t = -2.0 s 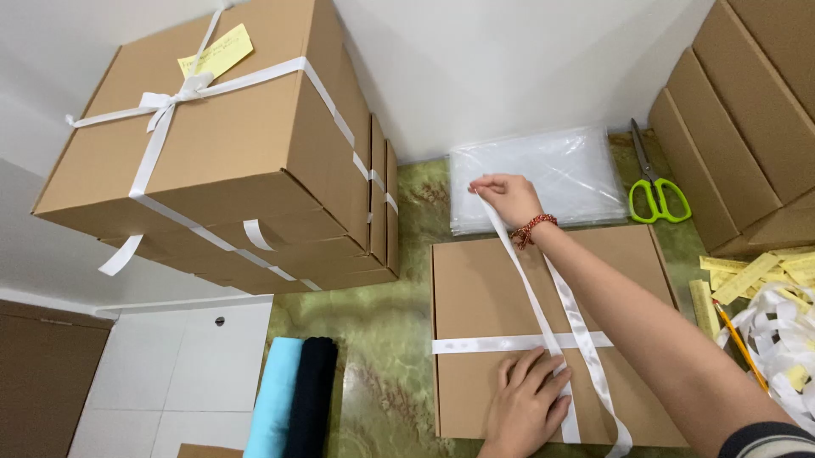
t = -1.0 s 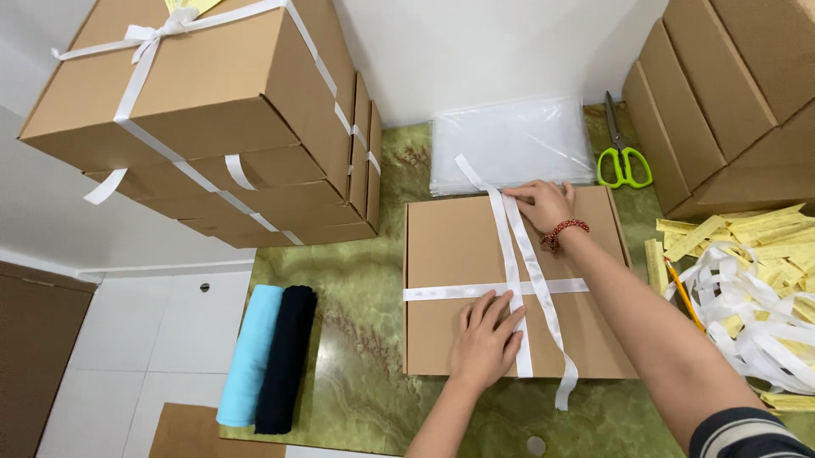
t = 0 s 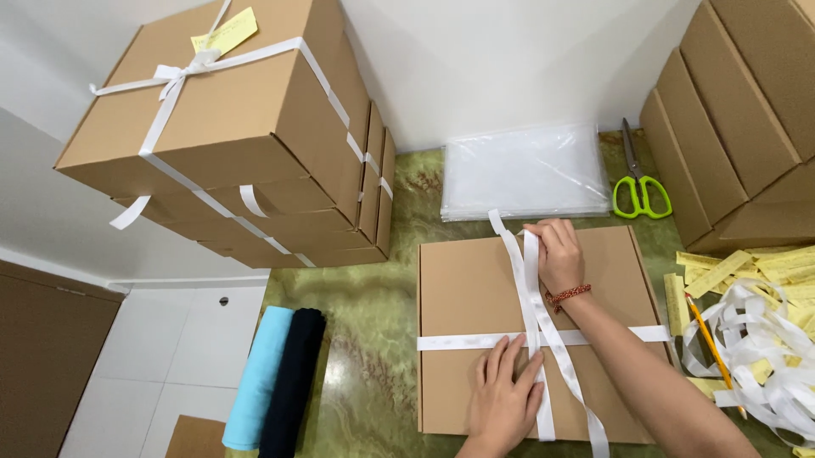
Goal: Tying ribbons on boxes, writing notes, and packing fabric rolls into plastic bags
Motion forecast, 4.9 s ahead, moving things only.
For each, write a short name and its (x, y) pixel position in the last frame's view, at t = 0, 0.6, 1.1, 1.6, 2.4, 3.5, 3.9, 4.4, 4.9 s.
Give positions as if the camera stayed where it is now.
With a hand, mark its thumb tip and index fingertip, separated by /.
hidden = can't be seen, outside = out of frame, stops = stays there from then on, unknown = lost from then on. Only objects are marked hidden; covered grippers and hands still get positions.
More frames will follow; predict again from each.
flat brown cardboard box: (541, 333) (541, 337) (541, 343) (541, 346) (536, 322) (538, 312) stops
white satin ribbon: (540, 336) (543, 323) stops
left hand: (538, 382)/(540, 355) (543, 389)/(544, 361) (539, 393)/(543, 364) (524, 375)/(508, 345) (416, 336)/(432, 336) (545, 360)/(521, 337) (543, 347)/(533, 346) (547, 353)/(539, 355) (535, 341)/(529, 339)
right hand: (535, 230)/(527, 228) (562, 346)/(548, 330) (569, 448)/(551, 440) (564, 357)/(561, 337) (660, 319)/(654, 348) (546, 240)/(533, 213) (521, 218)/(515, 218) (531, 214)/(525, 217) (529, 215)/(523, 214)

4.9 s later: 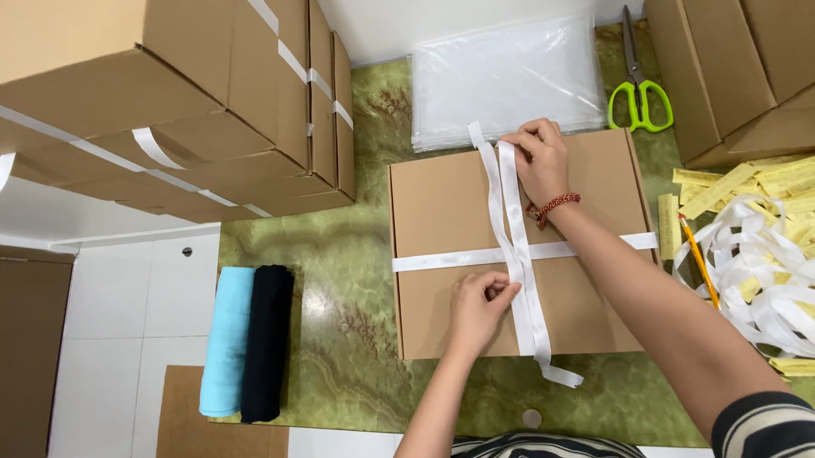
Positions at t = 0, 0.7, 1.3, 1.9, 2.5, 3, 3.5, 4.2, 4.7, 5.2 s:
white satin ribbon: (517, 252) (522, 238) (519, 240) (522, 241) (515, 236) (514, 239) (514, 243) (513, 242) (517, 231) (518, 223)
left hand: (519, 289)/(512, 286) (513, 283)/(509, 280) (516, 291)/(509, 285) (545, 291)/(538, 277) (525, 222)/(519, 217) (507, 250)/(510, 245) (521, 289)/(517, 278) (523, 335)/(515, 308) (507, 362)/(522, 315) (518, 356)/(524, 303)
right hand: (510, 142)/(504, 141) (540, 268)/(530, 275) (542, 374)/(538, 371) (545, 219)/(542, 217) (532, 241)/(529, 232) (520, 221)/(524, 213) (523, 237)/(526, 236) (539, 315)/(534, 310) (577, 412)/(573, 414) (580, 411)/(574, 412)

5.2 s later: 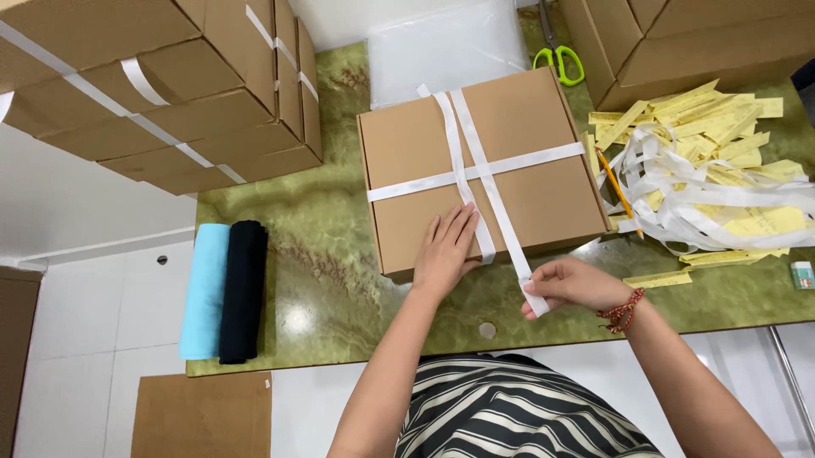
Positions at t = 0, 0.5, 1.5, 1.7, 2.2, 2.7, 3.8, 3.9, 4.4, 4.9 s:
white satin ribbon: (475, 176) (478, 173) (479, 173) (480, 177) (488, 184) (492, 184) (476, 163) (474, 162) (474, 163) (475, 169)
left hand: (476, 267)/(475, 214) (484, 241)/(476, 212) (479, 208)/(461, 206) (486, 228)/(470, 223) (496, 239)/(484, 236) (463, 199)/(463, 197) (454, 89)/(439, 79) (464, 108)/(442, 97) (459, 118)/(455, 120) (489, 221)/(473, 217)
right hand: (525, 288)/(521, 293) (494, 188)/(496, 192) (475, 163)/(475, 154) (463, 149)/(458, 151) (484, 184)/(478, 195) (497, 192)/(490, 201) (463, 122)/(465, 121) (462, 105)/(461, 105) (455, 121)/(455, 123) (464, 141)/(466, 137)

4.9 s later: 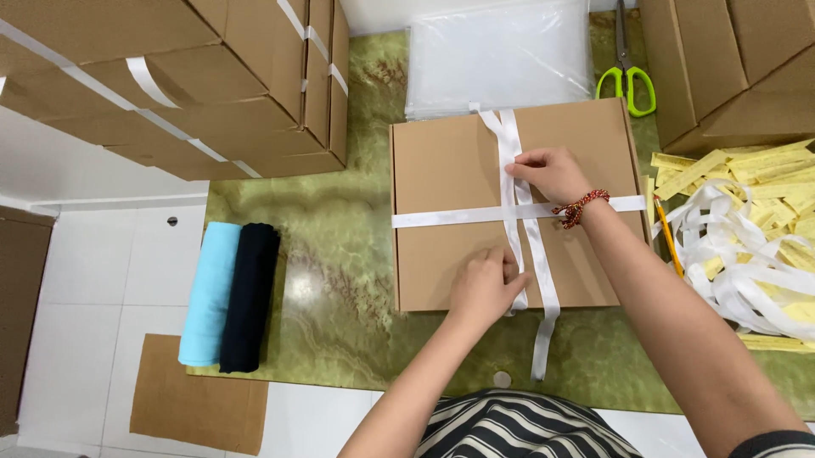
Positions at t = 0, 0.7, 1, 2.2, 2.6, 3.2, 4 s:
left hand: (526, 279)/(508, 270) (529, 313)/(521, 312) (524, 310)/(515, 293) (520, 335)/(506, 312) (531, 297)/(530, 290) (543, 252)/(537, 249) (543, 231)/(534, 229)
right hand: (508, 175)/(510, 169) (514, 188)/(516, 182) (518, 170)/(520, 163) (521, 191)/(524, 185) (522, 165)/(524, 160) (522, 156)/(523, 151) (522, 150)/(521, 151)

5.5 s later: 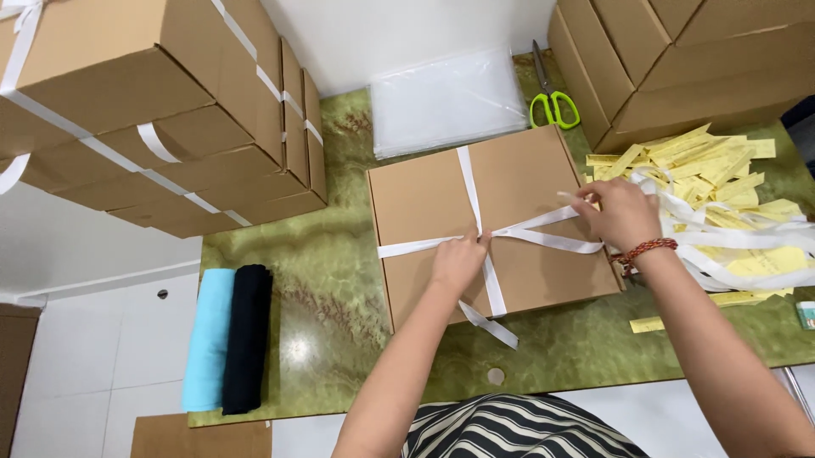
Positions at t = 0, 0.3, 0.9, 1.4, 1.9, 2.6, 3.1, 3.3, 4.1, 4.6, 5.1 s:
white satin ribbon: (490, 235) (483, 237) (481, 242) (479, 244) (471, 261) (469, 257) (471, 271) stops
left hand: (473, 247)/(484, 236) (472, 247)/(483, 237) (467, 252)/(481, 241) (457, 254)/(480, 243) (452, 279)/(444, 278) (452, 211)/(463, 230) (474, 254)/(474, 257) (475, 257)/(476, 253) (471, 268)/(478, 253) (476, 262)/(479, 251) (472, 260)/(467, 248)
right hand: (572, 202)/(576, 196) (520, 228)/(526, 228) (511, 252)/(521, 240) (516, 253)/(518, 263) (520, 259)/(520, 269) (502, 229)/(504, 247) (483, 253)/(487, 272) (482, 259)/(474, 264) (478, 266)/(463, 254) (477, 268)/(462, 256) (482, 271)/(488, 250)

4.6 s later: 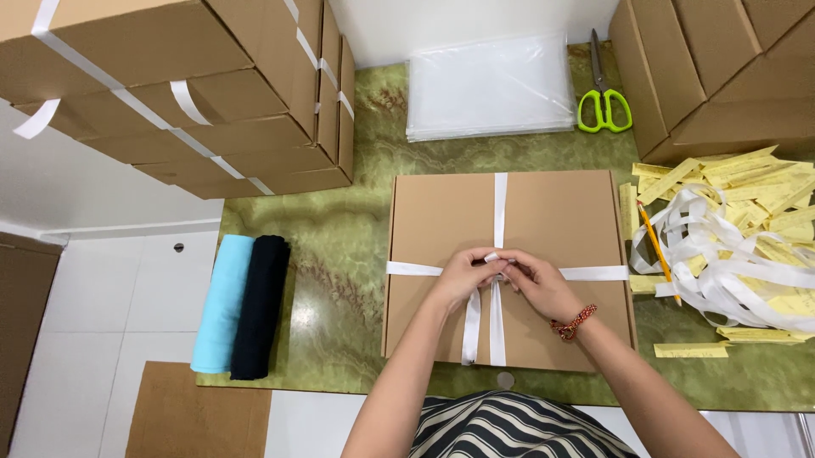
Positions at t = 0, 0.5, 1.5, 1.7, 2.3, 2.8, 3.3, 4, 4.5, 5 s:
white satin ribbon: (497, 268) (501, 271) (507, 282) (507, 284) (509, 287) (500, 282) (501, 283) (504, 284) (501, 285) (508, 291)
left hand: (506, 264)/(510, 251) (502, 260)/(497, 247) (503, 281)/(507, 271) (505, 287)/(507, 285) (501, 292)/(511, 288) (462, 272)/(458, 262) (463, 270)/(461, 267) (510, 269)/(502, 254) (487, 278)/(482, 268) (507, 305)/(504, 295)
right hand: (506, 269)/(492, 254) (511, 274)/(520, 253) (520, 282)/(518, 253) (518, 275)/(516, 253) (517, 285)/(509, 279) (543, 281)/(541, 275) (545, 260)/(544, 254) (538, 321)/(540, 319) (532, 321)/(541, 319) (542, 291)/(543, 284)

